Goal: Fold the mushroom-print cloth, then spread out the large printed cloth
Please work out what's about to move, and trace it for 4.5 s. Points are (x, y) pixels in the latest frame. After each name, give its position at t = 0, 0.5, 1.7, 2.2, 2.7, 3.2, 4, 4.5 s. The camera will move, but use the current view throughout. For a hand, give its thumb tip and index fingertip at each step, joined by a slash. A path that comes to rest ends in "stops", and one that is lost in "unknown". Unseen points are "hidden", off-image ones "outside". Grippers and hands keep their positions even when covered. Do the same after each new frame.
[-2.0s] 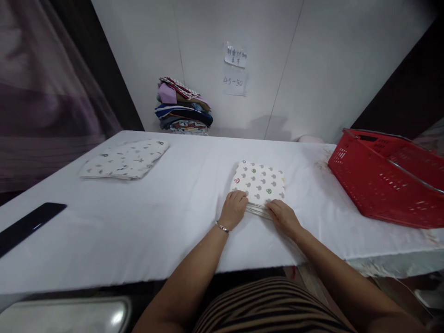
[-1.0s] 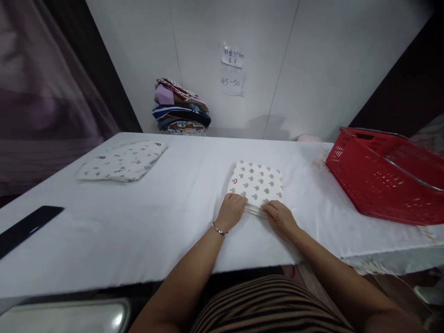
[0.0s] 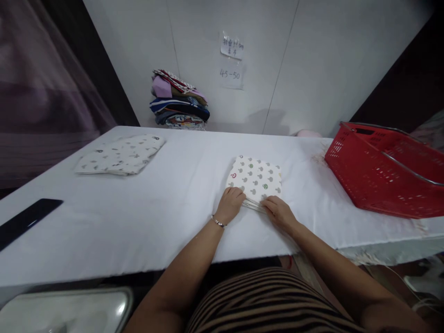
left hand: (243, 198)/(244, 201) (244, 201)/(245, 200) (244, 199)/(244, 201) (245, 201)/(246, 200) (244, 200)/(246, 200) (239, 199)/(243, 202) (230, 195)/(234, 198) (228, 196)/(231, 196)

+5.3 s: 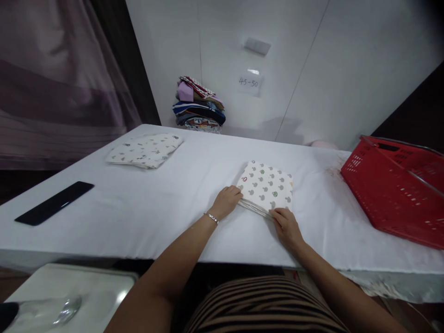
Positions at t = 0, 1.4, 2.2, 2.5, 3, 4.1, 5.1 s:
left hand: (237, 196)/(240, 199) (241, 202)/(241, 201) (242, 196)/(242, 198) (240, 198)/(241, 200) (245, 205)/(253, 200) (251, 191)/(250, 181) (246, 187)/(237, 185)
right hand: (275, 218)/(267, 211) (256, 208)/(253, 205) (259, 204)/(255, 203) (256, 205)/(254, 208) (262, 212)/(254, 207) (261, 222)/(258, 202) (270, 173)/(272, 169)

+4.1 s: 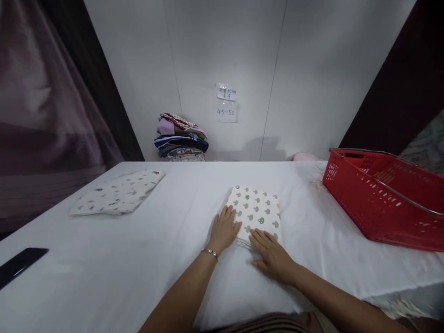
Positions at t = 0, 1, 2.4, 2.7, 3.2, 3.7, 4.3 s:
white mushroom-print cloth: (254, 212) (255, 219) (236, 216) (236, 215) (238, 216) (232, 220) (234, 221)
left hand: (239, 222)/(237, 211) (233, 219)/(224, 217) (223, 249)/(225, 239) (219, 250)/(228, 238) (217, 252)/(222, 249) (214, 269)/(221, 252) (211, 257)/(210, 252)
right hand: (254, 259)/(247, 235) (257, 197)/(259, 192) (271, 232)/(263, 221) (270, 229)/(264, 213) (271, 228)/(268, 215) (260, 234)/(255, 216) (223, 251)/(217, 241)

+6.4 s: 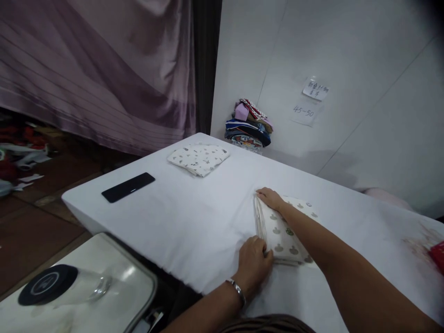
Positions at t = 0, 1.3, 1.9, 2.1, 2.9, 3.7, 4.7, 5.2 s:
white mushroom-print cloth: (287, 228) (287, 229) (287, 228) (285, 227) (291, 225) (295, 228) stops
left hand: (268, 254)/(265, 257) (267, 251)/(263, 256) (267, 248)/(263, 254) (267, 248)/(263, 254) (271, 249)/(265, 255) (276, 257)/(283, 254) (285, 265)/(288, 261) (273, 237)/(273, 230)
right hand: (259, 194)/(256, 193) (262, 199)/(263, 192) (275, 197)/(274, 191) (274, 201)/(275, 195) (298, 205)/(301, 197) (336, 266)/(325, 246) (326, 257)/(323, 235) (323, 237)/(320, 227)

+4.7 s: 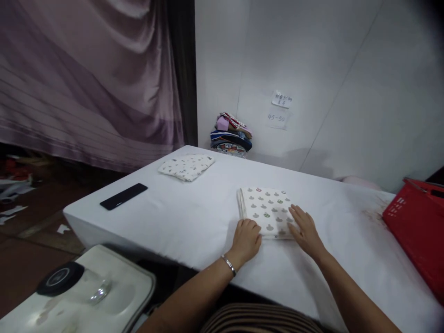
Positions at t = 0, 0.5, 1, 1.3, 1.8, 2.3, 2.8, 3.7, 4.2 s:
white mushroom-print cloth: (268, 211) (268, 211) (274, 212) (280, 213) (282, 209) (281, 208) stops
left hand: (258, 236)/(261, 233) (249, 217)/(249, 213) (258, 218)/(249, 208) (260, 218)/(253, 211) (249, 200)/(250, 200) (249, 201)/(250, 202) (255, 195)/(251, 194) (263, 221)/(255, 216) (263, 225)/(259, 226)
right hand: (291, 226)/(288, 210) (291, 213)/(290, 207) (283, 197)/(289, 189) (278, 196)/(276, 188) (274, 235)/(269, 220) (281, 238)/(274, 230) (283, 238)/(276, 231) (292, 210)/(290, 202) (257, 199)/(257, 193)

